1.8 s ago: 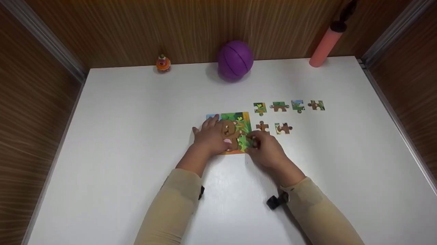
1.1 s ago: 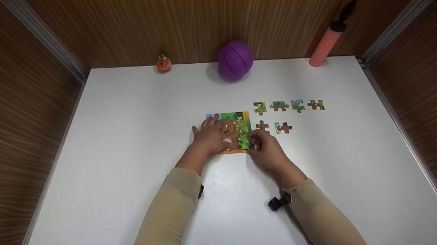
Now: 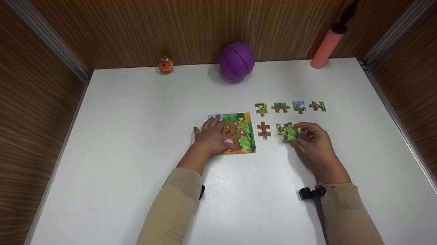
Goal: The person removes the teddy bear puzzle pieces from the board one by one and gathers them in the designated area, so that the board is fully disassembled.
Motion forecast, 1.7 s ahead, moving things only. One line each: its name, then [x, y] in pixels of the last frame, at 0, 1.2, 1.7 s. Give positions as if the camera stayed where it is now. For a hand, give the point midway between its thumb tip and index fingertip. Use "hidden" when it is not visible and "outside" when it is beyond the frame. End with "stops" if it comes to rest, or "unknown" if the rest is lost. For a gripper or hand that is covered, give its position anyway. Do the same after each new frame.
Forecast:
green leafy corner puzzle piece: [290, 132] [304, 129] [305, 129]
right hand: [297, 132] [313, 127] [310, 126]

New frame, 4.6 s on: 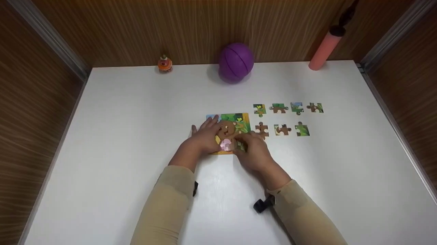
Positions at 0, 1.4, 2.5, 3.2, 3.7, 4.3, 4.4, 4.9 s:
pink and brown puzzle piece: [229, 144] [231, 143] [305, 124] [323, 127] [322, 128] [322, 128] [322, 128] hidden
right hand: [238, 141] [244, 141] [317, 124] [333, 123] [329, 124] [334, 126] [333, 125] [313, 123]

